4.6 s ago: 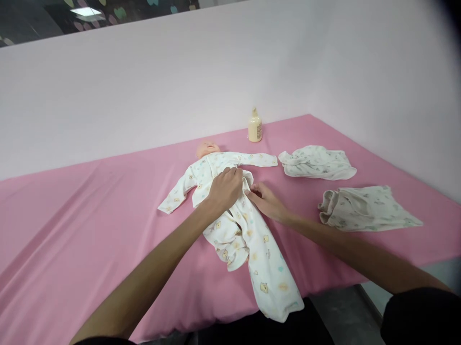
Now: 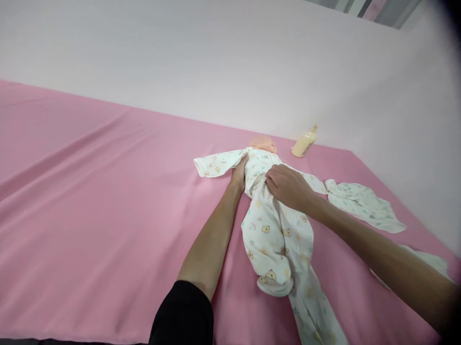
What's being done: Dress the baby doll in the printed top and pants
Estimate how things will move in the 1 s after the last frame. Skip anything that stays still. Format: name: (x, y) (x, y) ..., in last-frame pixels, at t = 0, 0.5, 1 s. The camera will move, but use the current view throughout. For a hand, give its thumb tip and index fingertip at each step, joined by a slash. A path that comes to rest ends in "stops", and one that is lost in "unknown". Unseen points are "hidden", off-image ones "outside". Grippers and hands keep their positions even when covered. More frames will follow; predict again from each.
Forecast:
right hand: (271, 179)/(271, 187) (272, 188)/(266, 192) (261, 313)/(251, 288)

